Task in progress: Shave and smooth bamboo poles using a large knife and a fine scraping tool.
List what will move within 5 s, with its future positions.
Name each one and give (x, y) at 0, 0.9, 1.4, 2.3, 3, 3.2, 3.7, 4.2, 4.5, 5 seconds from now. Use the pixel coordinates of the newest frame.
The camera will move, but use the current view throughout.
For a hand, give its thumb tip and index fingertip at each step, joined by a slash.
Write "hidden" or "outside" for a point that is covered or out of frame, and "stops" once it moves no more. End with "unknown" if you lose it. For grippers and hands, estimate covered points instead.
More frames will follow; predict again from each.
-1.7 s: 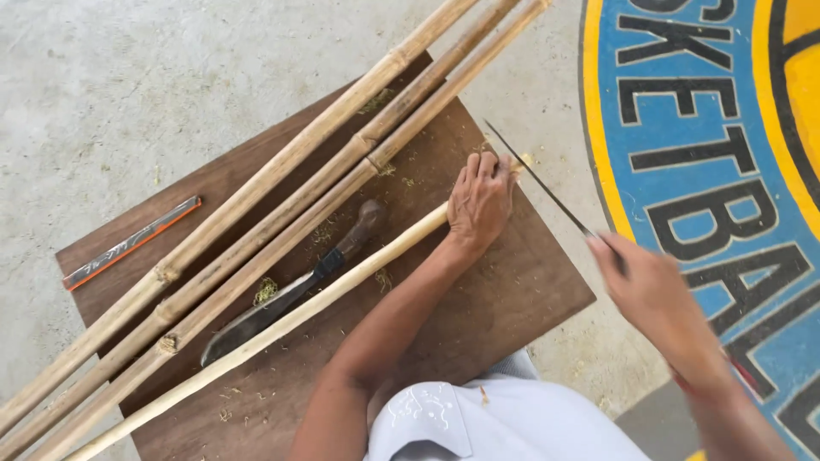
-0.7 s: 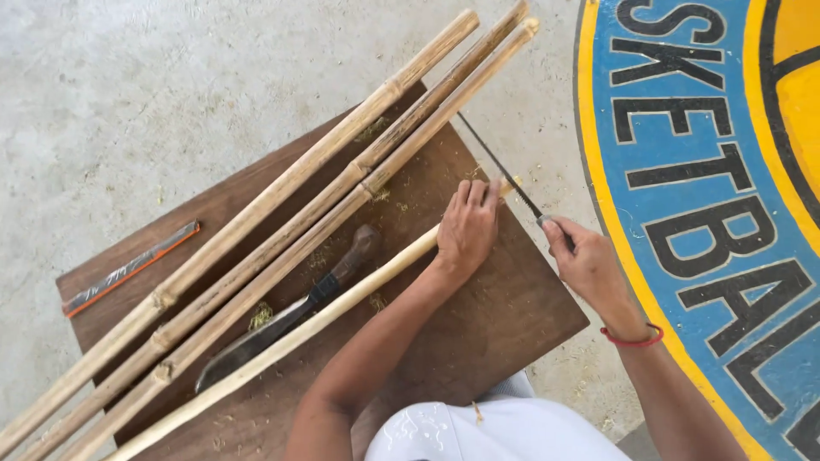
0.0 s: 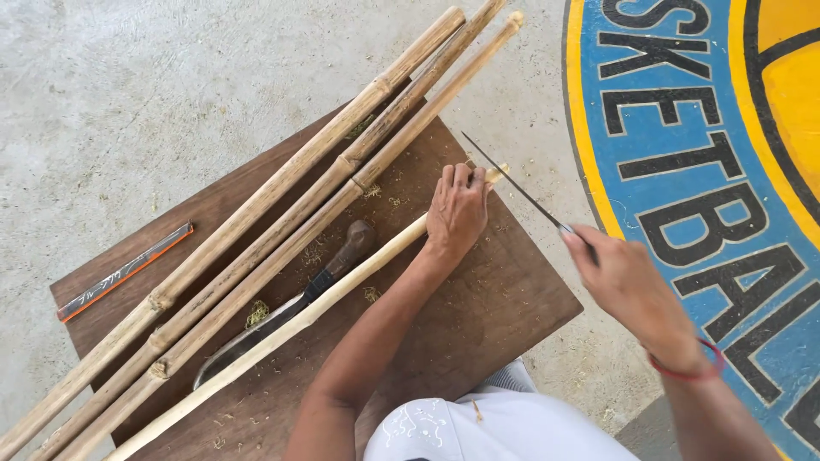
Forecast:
narrow hand saw with grey handle: (534, 202) (500, 171) (508, 178) (524, 185) (520, 184) (529, 189) (529, 192) (572, 225) (521, 184) (532, 201)
pale shaved bamboo pole: (310, 314) (313, 318) (316, 320) (323, 325) (331, 314) (326, 315) (330, 316) (329, 309) (334, 313) (338, 313)
left hand: (487, 183)/(478, 169) (484, 183)/(474, 167) (481, 180)/(474, 164) (499, 193)/(487, 173) (496, 184)/(484, 173) (500, 185)/(487, 172) (506, 190)/(489, 180) (504, 188)/(489, 178) stops
right hand: (566, 236)/(564, 235) (533, 203)/(540, 210) (542, 214)/(549, 217) (557, 222)/(557, 236) (565, 235)/(574, 249) (561, 225)/(568, 240) (562, 227)/(569, 237) (609, 270)/(610, 269) (562, 221)/(562, 222) (578, 245)/(574, 244)

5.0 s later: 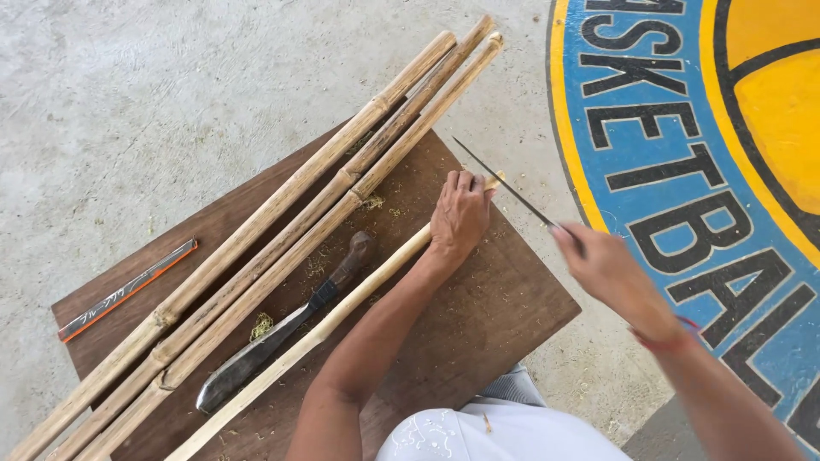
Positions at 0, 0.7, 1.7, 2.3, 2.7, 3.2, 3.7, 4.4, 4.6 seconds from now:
narrow hand saw with grey handle: (523, 201) (522, 195) (521, 196) (556, 206) (573, 223) (562, 210) (580, 216) (613, 209) (583, 217)
pale shaved bamboo pole: (337, 316) (347, 304) (356, 299) (351, 310) (351, 315) (347, 315) (354, 309) (347, 311) (348, 306)
right hand: (567, 242)/(564, 242) (553, 227)/(557, 229) (557, 236)/(558, 225) (588, 234)/(593, 229) (609, 247)/(613, 245) (591, 226)/(600, 229) (623, 239)/(633, 243) (683, 250)/(674, 243) (630, 252)/(639, 249)

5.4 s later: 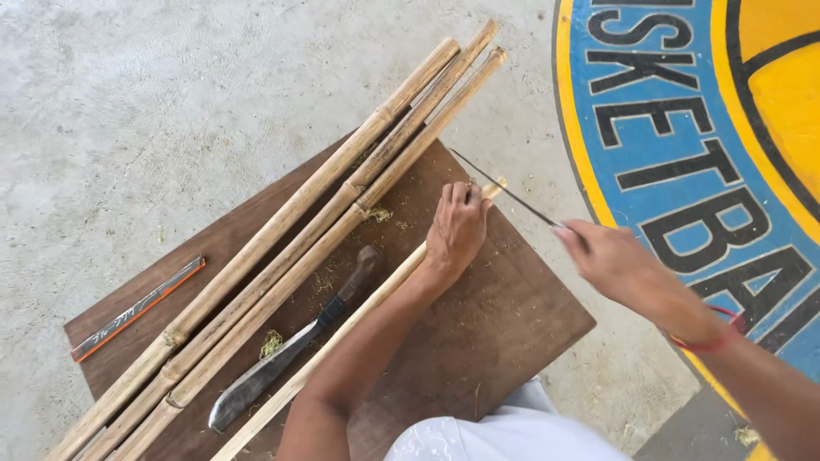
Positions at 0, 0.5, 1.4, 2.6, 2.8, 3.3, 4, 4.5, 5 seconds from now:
narrow hand saw with grey handle: (524, 204) (509, 191) (563, 230) (530, 198) (544, 218) (530, 207) (540, 220) (567, 230) (567, 237)
pale shaved bamboo pole: (359, 318) (355, 324) (353, 323) (355, 320) (352, 330) (352, 339) (353, 334) (350, 327) (349, 322)
right hand: (563, 233)/(568, 239) (546, 220)/(550, 225) (618, 291)/(621, 261) (570, 241)/(561, 212) (589, 264)/(581, 225) (571, 248)/(561, 220) (587, 270)/(579, 236) (609, 292)/(608, 254) (611, 303)/(607, 257)

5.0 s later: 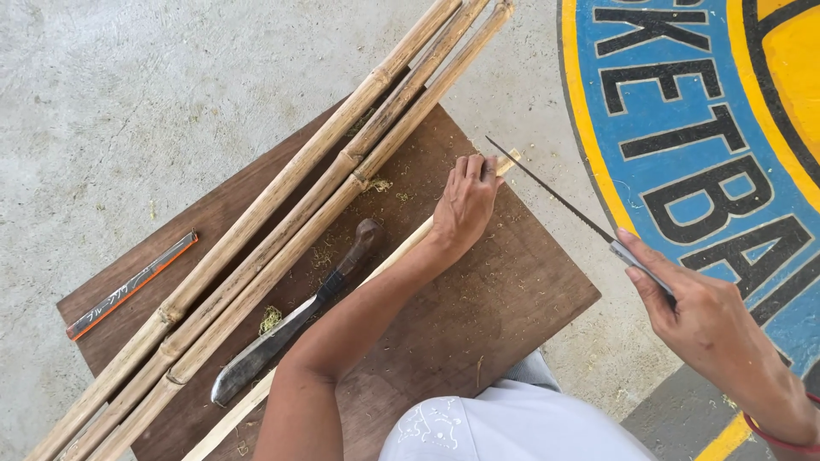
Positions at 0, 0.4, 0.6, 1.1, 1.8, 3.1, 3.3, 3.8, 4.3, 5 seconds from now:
narrow hand saw with grey handle: (579, 214) (533, 182) (538, 181) (507, 171) (564, 210) (529, 179) (565, 212) (557, 206) (551, 212) (510, 169)
pale shaved bamboo pole: (348, 298) (345, 302) (344, 299) (344, 303) (346, 304) (324, 302) (321, 308) (320, 305) (319, 315) (313, 321)
right hand: (623, 283)/(620, 235) (576, 244)/(569, 209) (577, 240)/(571, 203) (547, 216)/(543, 183) (606, 271)/(601, 233) (561, 242)/(559, 211) (601, 271)/(596, 234) (587, 255)/(582, 218) (586, 255)/(579, 217) (542, 208)/(537, 181)

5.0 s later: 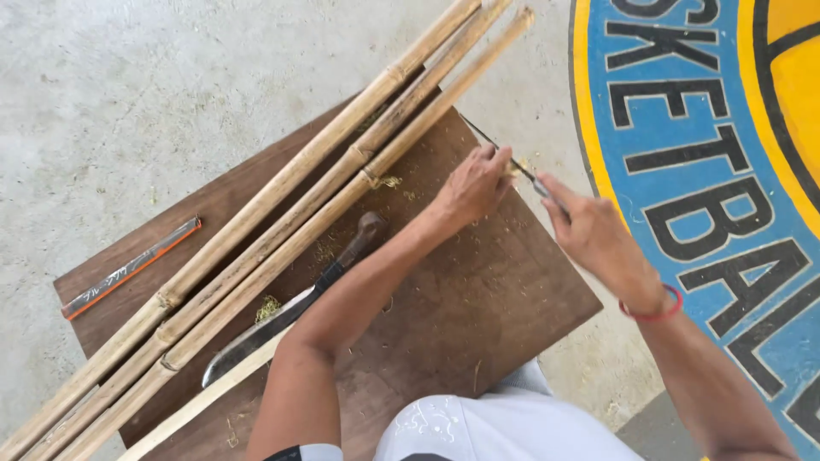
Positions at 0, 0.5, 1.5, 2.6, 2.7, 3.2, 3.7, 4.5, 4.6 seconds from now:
narrow hand saw with grey handle: (518, 165) (517, 163) (518, 169) (510, 161) (513, 168) (504, 158) (514, 160) (588, 220) (586, 219)
right hand: (548, 205)/(545, 178) (560, 213)/(556, 183) (557, 212)/(553, 185) (538, 197)/(533, 174) (537, 198)/(532, 174) (532, 189)/(529, 166) (539, 179)/(536, 161) (626, 283)/(620, 243) (621, 274)/(616, 234)

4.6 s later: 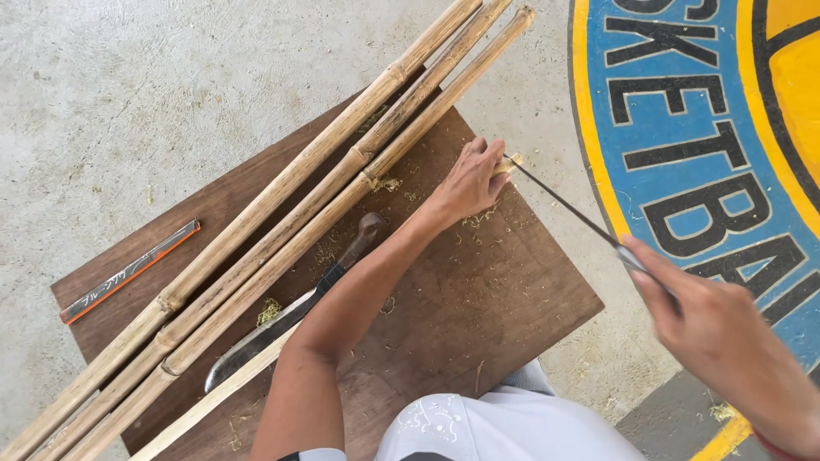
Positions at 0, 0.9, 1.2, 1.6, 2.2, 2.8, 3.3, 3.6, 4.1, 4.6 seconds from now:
narrow hand saw with grey handle: (587, 220) (536, 187) (549, 189) (557, 204) (544, 189) (527, 173) (539, 160) (562, 180) (556, 186) (560, 207)
right hand: (621, 275)/(617, 236) (568, 239)/(566, 204) (584, 247)/(583, 214) (594, 261)/(592, 224) (583, 244)/(579, 209) (569, 232)/(567, 201) (582, 199)/(576, 171) (607, 230)/(599, 198) (595, 238)/(591, 207) (605, 264)/(600, 230)

